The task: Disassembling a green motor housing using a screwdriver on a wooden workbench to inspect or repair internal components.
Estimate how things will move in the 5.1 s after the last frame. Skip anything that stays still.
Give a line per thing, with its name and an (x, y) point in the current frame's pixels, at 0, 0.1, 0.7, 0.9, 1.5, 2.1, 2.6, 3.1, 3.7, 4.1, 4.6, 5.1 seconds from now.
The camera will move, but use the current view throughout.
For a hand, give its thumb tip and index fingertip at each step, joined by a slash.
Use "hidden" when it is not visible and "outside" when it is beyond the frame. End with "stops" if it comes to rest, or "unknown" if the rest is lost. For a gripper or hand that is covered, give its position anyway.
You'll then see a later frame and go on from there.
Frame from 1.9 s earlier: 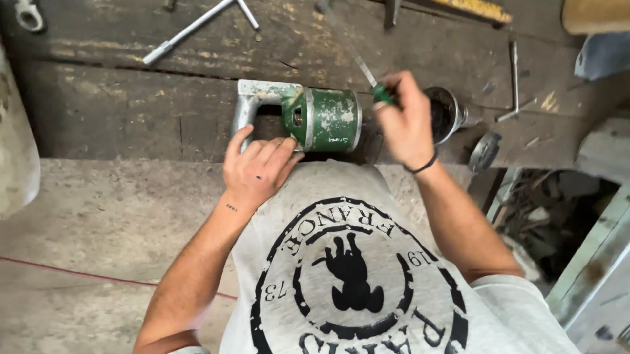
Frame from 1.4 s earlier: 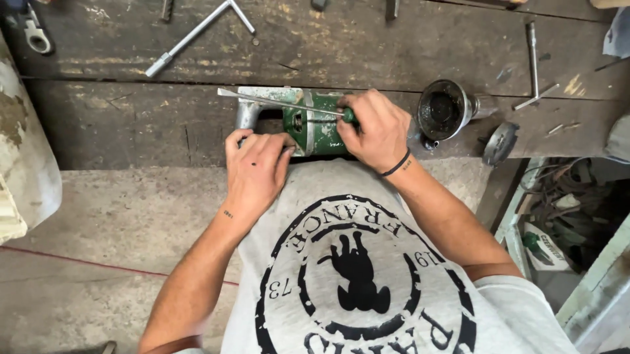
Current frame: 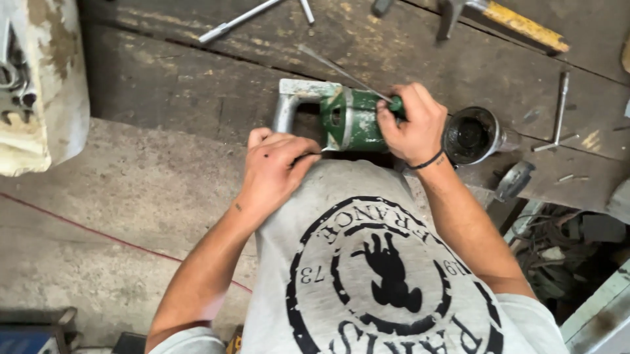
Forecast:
green-handled screwdriver: (391, 101) (393, 103) (390, 103) (391, 104) (392, 107) (394, 111) (505, 185) (460, 179) (436, 159) (414, 156) (412, 150) (398, 164)
left hand: (317, 158)/(319, 153) (319, 157)/(320, 153) (329, 153)/(330, 146) (333, 154)/(331, 148) (339, 157)/(330, 147) (333, 150)/(331, 145) stops
right hand: (380, 105)/(387, 97) (380, 106)/(387, 97) (379, 105)/(384, 99) (379, 105)/(386, 100) (380, 110)/(384, 101) (388, 119)/(392, 102) (552, 220)/(615, 187) (505, 196)/(559, 185) (466, 175)/(509, 163) (437, 179)/(457, 177) (437, 169)/(457, 168) (391, 198)/(417, 173)

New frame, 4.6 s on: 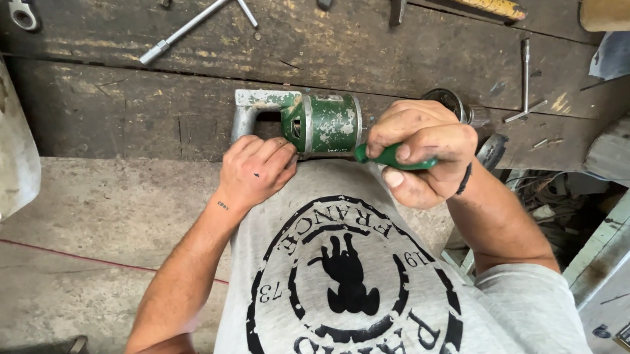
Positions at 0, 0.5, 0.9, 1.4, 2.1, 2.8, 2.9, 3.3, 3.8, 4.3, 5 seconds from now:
green-handled screwdriver: (360, 153) (346, 171) (349, 174) (342, 175) (339, 188) (344, 184) (345, 187) (334, 164) (438, 130) (421, 113) (430, 141)
left hand: (296, 152)/(291, 149) (295, 152)/(291, 149) (291, 154)/(291, 150) (292, 153)/(290, 150) (290, 156)/(289, 152) (328, 184)/(336, 174) (327, 182)/(335, 174) (305, 157)/(319, 150) (212, 127)/(215, 117) (234, 121)/(229, 111) (277, 172)/(279, 166)
right hand: (387, 170)/(408, 166) (345, 206)/(363, 180) (338, 212)/(382, 184) (324, 244)/(373, 166) (327, 221)/(377, 188) (344, 210)/(396, 195) (349, 222)/(391, 192) (377, 233)/(363, 167) (512, 126)/(511, 98) (489, 95)/(468, 79) (498, 150)/(500, 123)

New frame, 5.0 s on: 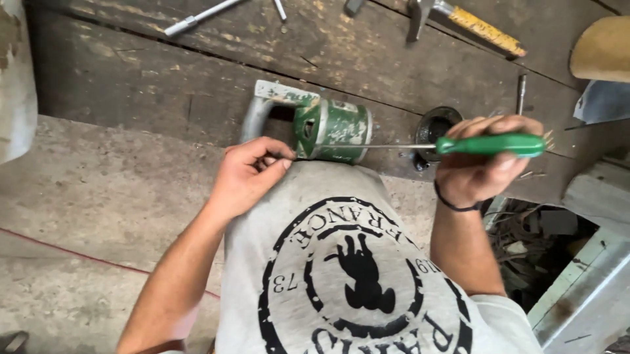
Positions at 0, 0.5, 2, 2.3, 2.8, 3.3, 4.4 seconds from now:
green-handled screwdriver: (442, 146) (352, 227) (352, 158) (342, 162) (344, 160) (353, 153) (341, 131)
green motor housing with metal handle: (322, 127) (319, 139) (323, 118) (324, 116) (324, 115) (329, 113) (314, 98)
left hand: (286, 161)/(289, 155) (309, 195)/(306, 166) (267, 147)/(251, 112) (268, 141)/(256, 107) (268, 138)/(261, 109) (283, 165)/(273, 138) (311, 128)/(317, 120)
right hand: (507, 158)/(510, 135) (343, 226)/(338, 208) (308, 167)/(314, 163) (309, 161)/(312, 159) (316, 157)/(313, 155) (331, 150)/(340, 148) (313, 125)/(314, 115)

